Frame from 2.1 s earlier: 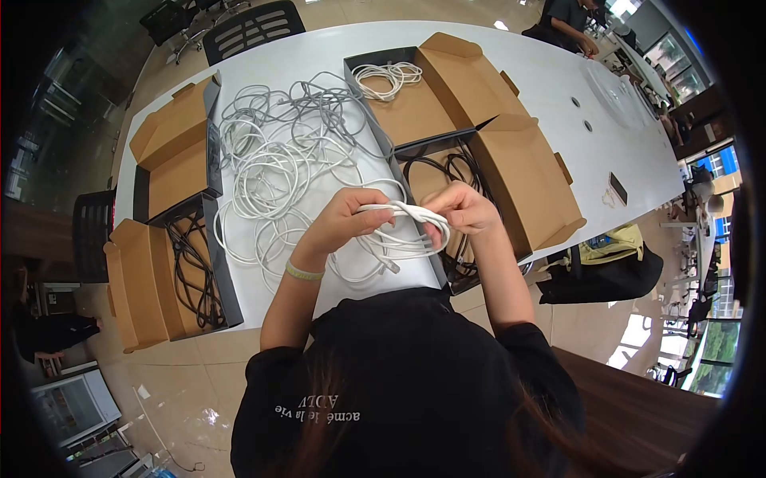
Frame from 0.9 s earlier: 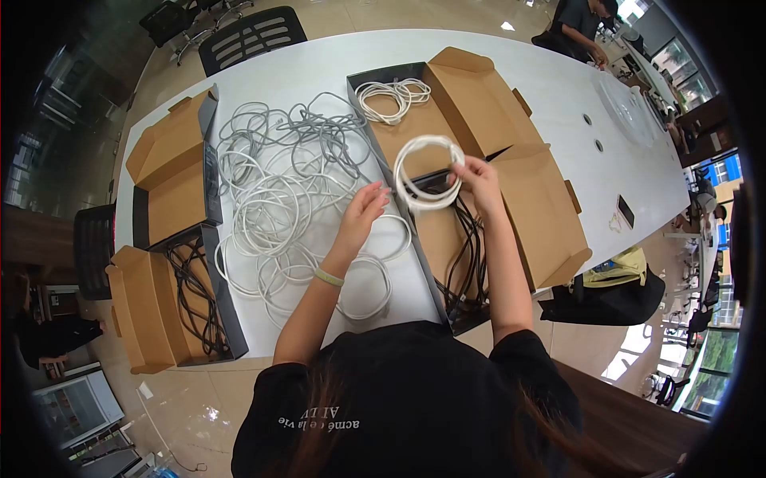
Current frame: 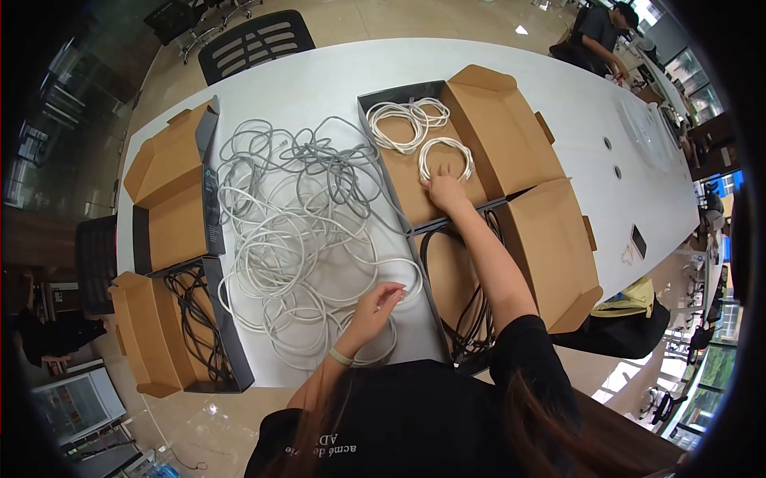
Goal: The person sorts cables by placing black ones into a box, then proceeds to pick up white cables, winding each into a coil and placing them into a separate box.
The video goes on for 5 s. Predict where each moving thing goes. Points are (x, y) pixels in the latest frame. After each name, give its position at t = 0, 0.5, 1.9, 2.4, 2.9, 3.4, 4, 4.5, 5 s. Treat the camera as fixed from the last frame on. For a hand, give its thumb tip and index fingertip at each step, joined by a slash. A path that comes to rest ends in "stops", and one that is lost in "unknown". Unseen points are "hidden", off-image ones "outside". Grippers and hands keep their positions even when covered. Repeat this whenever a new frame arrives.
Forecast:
white cable: (370, 339) (370, 339) (370, 339) (370, 339) (370, 339) (370, 339) (362, 336) (415, 333) (500, 343)
left hand: (398, 295)/(402, 290) (391, 296)/(395, 291) (355, 287)/(364, 285) (350, 285)/(360, 286) (348, 283)/(358, 284) (349, 283)/(359, 283) (344, 323)/(336, 321) (329, 401)/(318, 406) (259, 371)/(253, 376)
right hand: (423, 182)/(436, 165) (432, 185)/(432, 184) (429, 177)/(468, 167) (432, 174)/(469, 165) (434, 167)/(471, 147) (433, 168)/(467, 154) (410, 244)/(422, 210) (504, 354)/(499, 344) (686, 306)/(683, 296)

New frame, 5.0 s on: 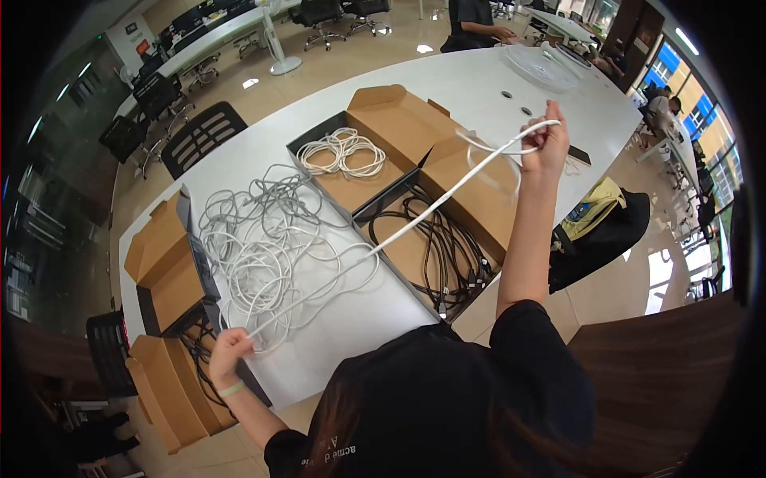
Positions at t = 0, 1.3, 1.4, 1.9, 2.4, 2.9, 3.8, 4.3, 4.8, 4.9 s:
white cable: (413, 223) (358, 249) (364, 248) (385, 271) (384, 293) (350, 261) (399, 289) (346, 276) (310, 302) (324, 304)
left hand: (252, 341)/(248, 349) (281, 235)/(289, 259) (286, 240)/(294, 268) (401, 315)/(384, 325) (366, 275)/(354, 261) (317, 277)/(320, 284) (393, 293)/(393, 284) (354, 237)/(350, 247) (299, 249)/(316, 250) (322, 259)/(323, 255)
right hand: (554, 106)/(547, 104) (434, 289)/(408, 227) (419, 287)/(407, 215) (377, 240)/(371, 215) (365, 278)/(341, 251) (373, 253)/(370, 250) (396, 286)/(386, 256) (334, 338)/(343, 330) (346, 281)/(334, 276) (347, 273)/(339, 273)

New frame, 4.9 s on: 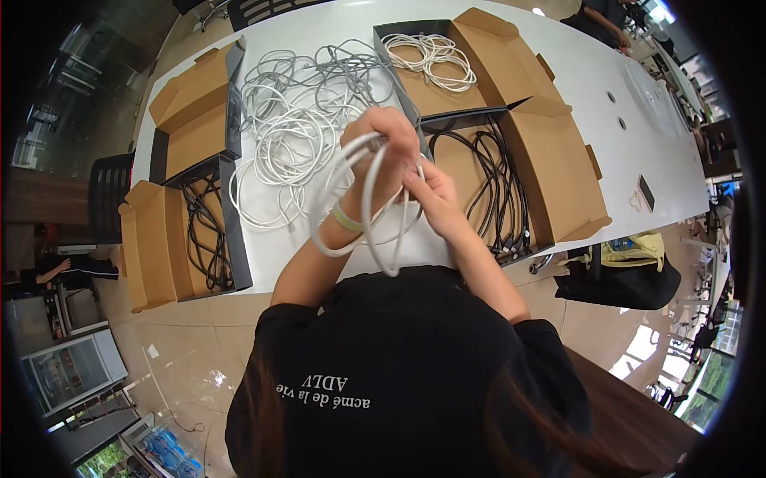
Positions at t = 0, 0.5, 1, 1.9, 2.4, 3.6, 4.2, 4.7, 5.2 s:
white cable: (365, 201) (449, 163) (457, 155) (396, 187) (410, 239) (390, 194) (419, 204) (397, 235) (411, 171)
left hand: (403, 142)/(398, 141) (362, 180)/(367, 169) (352, 180)/(400, 157) (380, 186)/(362, 165) (324, 147)/(358, 152) (430, 227)/(410, 201) (411, 190)/(408, 174) (411, 209)/(402, 198) (388, 187)/(390, 180)
right hand: (406, 175)/(396, 172) (490, 134)/(491, 131) (473, 138)/(477, 143) (433, 157)/(437, 153) (406, 206)/(409, 199) (400, 192)/(409, 202) (454, 205)/(450, 212) (408, 213)/(408, 193) (443, 168)/(441, 176)

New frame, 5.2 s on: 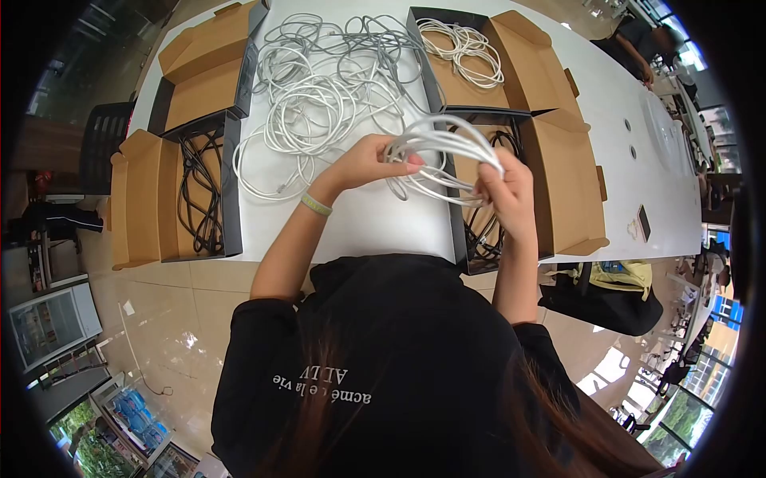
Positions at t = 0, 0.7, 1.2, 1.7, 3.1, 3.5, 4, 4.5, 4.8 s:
white cable: (443, 159) (504, 131) (614, 151) (638, 188) (469, 143) (342, 92) (420, 178) (454, 180) (467, 194)
left hand: (415, 170)/(416, 164) (432, 181)/(430, 192) (423, 249)/(435, 249) (439, 267)/(472, 211) (355, 69)/(363, 143) (217, 72)/(240, 130) (450, 235)/(421, 225) (467, 229)/(467, 171) (441, 182)/(442, 164)
right hand: (481, 163)/(475, 170) (586, 176)/(554, 167) (673, 229)/(656, 213) (662, 240)/(665, 215) (484, 179)/(442, 116) (485, 205)/(468, 181) (486, 164)/(487, 125) (488, 165)/(484, 164) (508, 177)/(500, 176)

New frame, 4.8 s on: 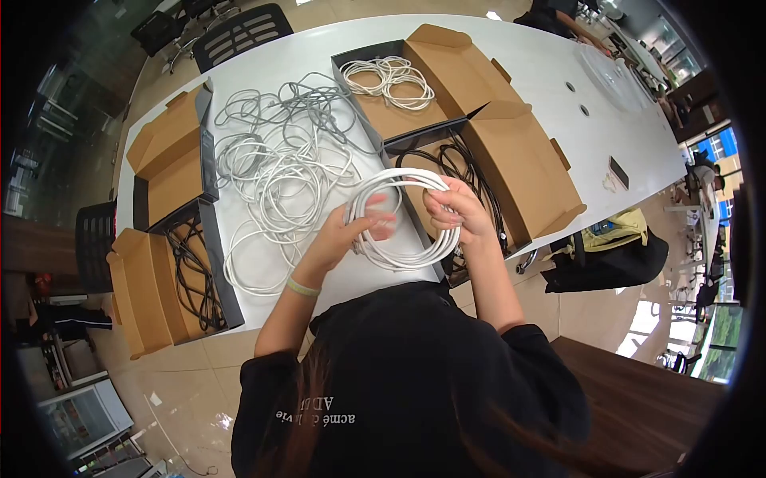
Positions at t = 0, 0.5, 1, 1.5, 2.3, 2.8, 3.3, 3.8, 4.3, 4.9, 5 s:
white cable: (403, 219) (402, 227) (413, 224) (396, 228) (384, 210) (365, 208) (341, 190) (361, 182) (352, 189) (313, 230) (310, 236)
left hand: (376, 216)/(378, 199) (365, 203)/(364, 229) (375, 225)/(364, 246) (373, 225)/(353, 242) (374, 214)/(359, 226) (333, 206)/(330, 222) (280, 198)/(300, 225) (300, 193)/(324, 209) (294, 212)/(321, 221) (250, 271)/(283, 273) (244, 273)/(275, 276)
right hand: (435, 190)/(427, 192) (457, 183)/(455, 174) (436, 175)/(424, 174) (419, 184)/(407, 189) (393, 206)/(407, 193) (392, 227)/(404, 226) (370, 185)/(369, 184) (404, 196)/(381, 187) (376, 217)/(374, 211) (375, 264)/(371, 268) (379, 258)/(382, 270)

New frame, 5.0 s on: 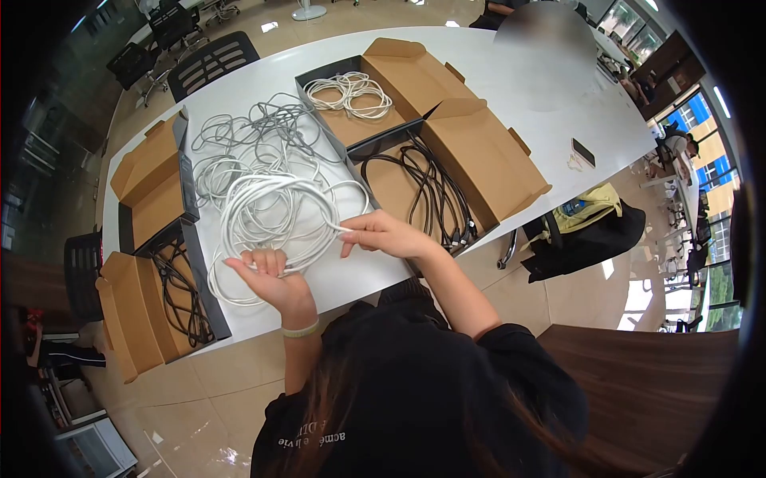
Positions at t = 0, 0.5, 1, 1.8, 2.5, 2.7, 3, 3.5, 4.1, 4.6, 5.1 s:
white cable: (280, 222) (299, 252) (342, 304) (428, 304) (445, 223) (461, 217) (455, 202) (427, 198) (433, 150) (366, 89) (352, 113)
left hand: (223, 262)/(251, 263) (249, 281)/(281, 289) (286, 263)/(275, 242) (431, 308)/(421, 273) (422, 195)/(424, 208) (435, 182)/(441, 206) (419, 170)/(421, 203) (395, 166)/(398, 184) (388, 122)/(393, 122) (340, 68)/(341, 72) (348, 99)/(329, 99)
right hand: (343, 237)/(348, 249) (357, 249)/(334, 255) (380, 279)/(377, 280) (435, 297)/(438, 294) (468, 197)/(461, 193) (478, 185)/(472, 201) (455, 160)/(451, 170) (425, 168)/(410, 178) (474, 121)/(442, 114) (397, 85)/(396, 82) (359, 121)/(362, 104)

